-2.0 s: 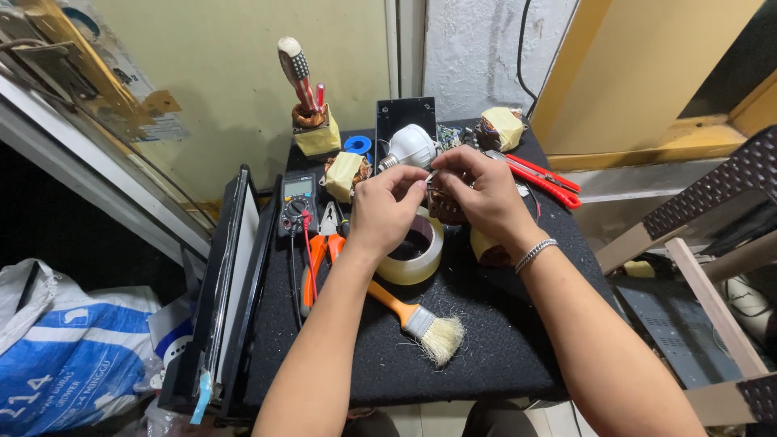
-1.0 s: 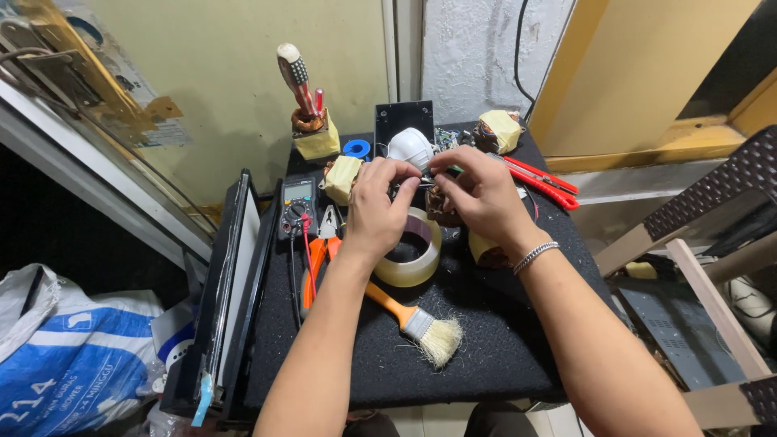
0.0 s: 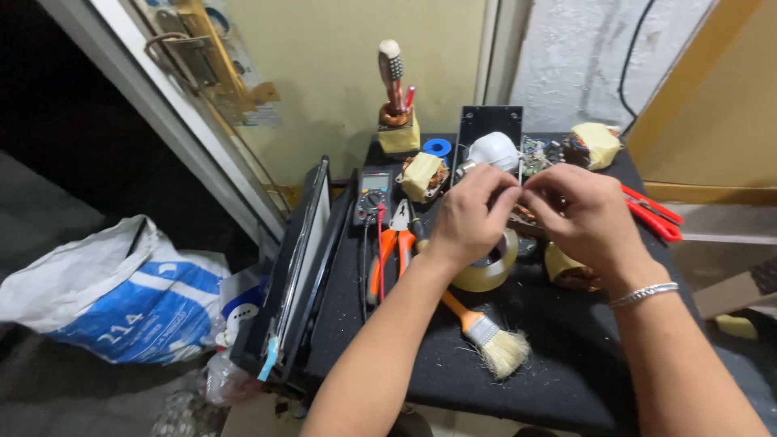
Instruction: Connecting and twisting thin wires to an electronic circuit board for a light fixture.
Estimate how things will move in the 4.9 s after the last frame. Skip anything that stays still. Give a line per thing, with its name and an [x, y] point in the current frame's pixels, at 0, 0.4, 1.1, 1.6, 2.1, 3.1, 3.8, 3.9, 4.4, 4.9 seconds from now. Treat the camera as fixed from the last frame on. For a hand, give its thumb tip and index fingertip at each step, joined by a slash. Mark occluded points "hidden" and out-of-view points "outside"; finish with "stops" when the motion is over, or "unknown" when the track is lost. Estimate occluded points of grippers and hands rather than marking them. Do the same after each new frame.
thin wires with small black component: [521, 194] [526, 206] [526, 195] [528, 197] [532, 212] [528, 199] [529, 204] [530, 204] [529, 198] [530, 197]
left hand: [517, 191]/[513, 195] [525, 204]/[519, 203] [519, 188]/[523, 191] [523, 191]/[523, 193] [534, 204]/[530, 204] [525, 196]/[525, 194] [531, 201]/[530, 197] [530, 199]/[528, 197] [526, 191]/[522, 192] [527, 193]/[526, 193]
right hand: [524, 195]/[530, 196] [532, 208]/[535, 208] [542, 183]/[539, 184] [538, 199]/[533, 197] [536, 209]/[539, 212] [536, 201]/[532, 202] [534, 206]/[533, 210] [536, 203]/[533, 208] [534, 195]/[530, 199] [537, 199]/[531, 191]

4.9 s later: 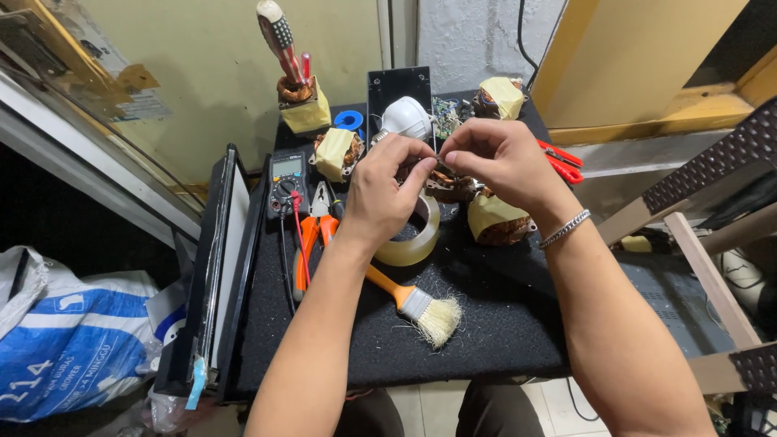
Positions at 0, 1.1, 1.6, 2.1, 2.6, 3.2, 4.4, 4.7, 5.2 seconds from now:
left hand: [434, 158]/[433, 157] [430, 159]/[433, 160] [421, 155]/[424, 157] [415, 151]/[421, 154] [412, 151]/[420, 157] [422, 150]/[425, 156] [422, 152]/[431, 157] [419, 153]/[420, 156] [428, 157]/[427, 160]
right hand: [446, 162]/[440, 155] [437, 168]/[435, 173] [457, 129]/[450, 129] [438, 160]/[435, 156] [439, 163]/[433, 158] [445, 157]/[440, 155] [454, 144]/[444, 149] [451, 136]/[441, 128] [440, 158]/[440, 157]

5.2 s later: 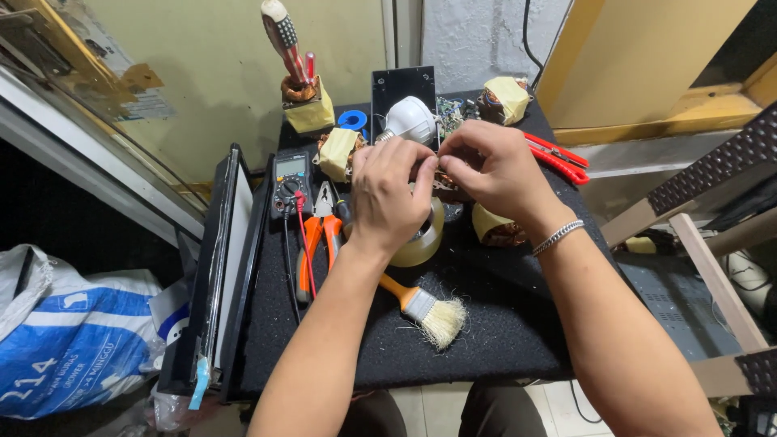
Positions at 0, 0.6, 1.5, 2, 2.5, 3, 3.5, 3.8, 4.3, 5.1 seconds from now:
thin wires with small black component: [437, 161] [441, 164] [427, 160] [428, 160] [428, 167] [426, 171] [422, 180] stops
left hand: [433, 158]/[431, 161] [437, 158]/[439, 162] [412, 159]/[413, 160] [419, 166]/[423, 157] [420, 163]/[425, 162] [422, 170]/[422, 170] [418, 177]/[413, 179] [416, 179]/[421, 186] [419, 176]/[425, 185] [420, 177]/[425, 179]
right hand: [445, 159]/[445, 158] [448, 161]/[451, 161] [441, 167]/[437, 160] [439, 160]/[435, 159] [437, 157]/[437, 157] [429, 170]/[437, 170] [421, 176]/[433, 174] [422, 174]/[425, 176] [433, 169]/[429, 172] [433, 167]/[428, 167]

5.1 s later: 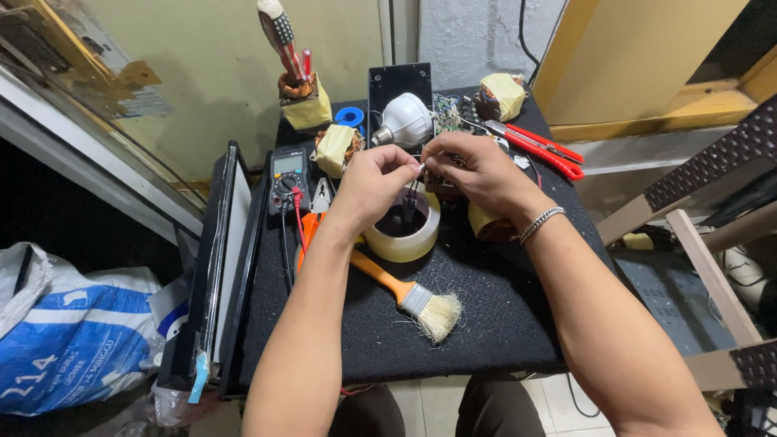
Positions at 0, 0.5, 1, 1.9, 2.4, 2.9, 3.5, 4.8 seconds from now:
thin wires with small black component: [418, 180] [416, 174] [419, 182] [420, 167] [425, 166] stops
left hand: [415, 172]/[421, 174] [408, 172]/[408, 174] [412, 175]/[416, 181] [414, 159]/[420, 164] [427, 160]/[428, 159] [418, 161]/[422, 160] [393, 160]/[415, 151] [395, 139]/[400, 139]
right hand: [428, 162]/[423, 162] [421, 165]/[422, 168] [425, 162]/[426, 168] [430, 173]/[430, 181] [433, 172]/[429, 184] [432, 170]/[432, 185] [437, 163]/[435, 174] [433, 165]/[432, 174]

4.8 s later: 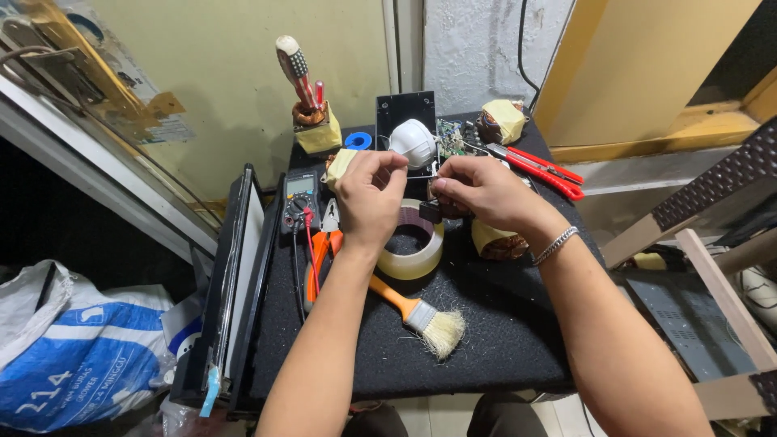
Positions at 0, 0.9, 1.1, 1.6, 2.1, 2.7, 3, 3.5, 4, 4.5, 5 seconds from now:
left hand: [399, 165]/[404, 164] [392, 178]/[409, 182] [399, 177]/[413, 173] [411, 156]/[411, 148] [412, 163]/[412, 154] [432, 176]/[435, 175] [424, 176]/[431, 178] [428, 179]/[420, 165] [418, 175]/[426, 176] [417, 171]/[430, 170] [412, 170]/[424, 173]
right hand: [436, 188]/[435, 196] [436, 190]/[434, 198] [436, 192]/[433, 199] [437, 187]/[450, 182] [431, 187]/[432, 188] [439, 187]/[439, 193] [435, 176]/[434, 170] [439, 166]/[441, 165] [434, 170]/[437, 169] [439, 171]/[441, 177] [431, 171]/[426, 172]

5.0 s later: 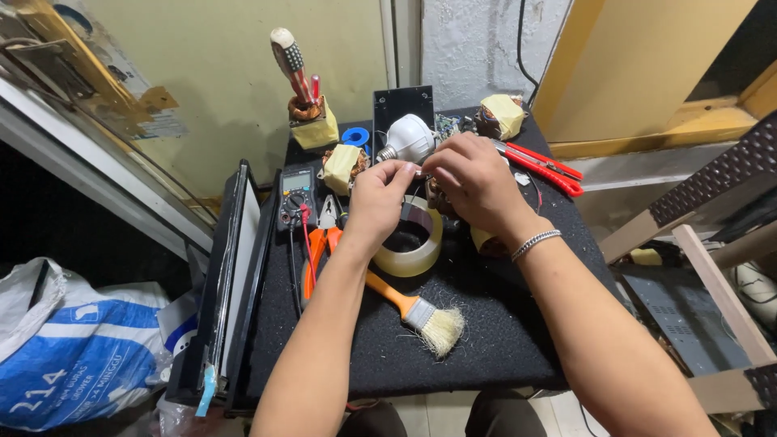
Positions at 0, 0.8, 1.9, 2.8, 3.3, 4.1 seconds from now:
left hand: [412, 166]/[423, 169] [408, 168]/[417, 177] [422, 168]/[425, 177] [427, 176]/[427, 168] [410, 170]/[411, 174] [425, 182]/[424, 173]

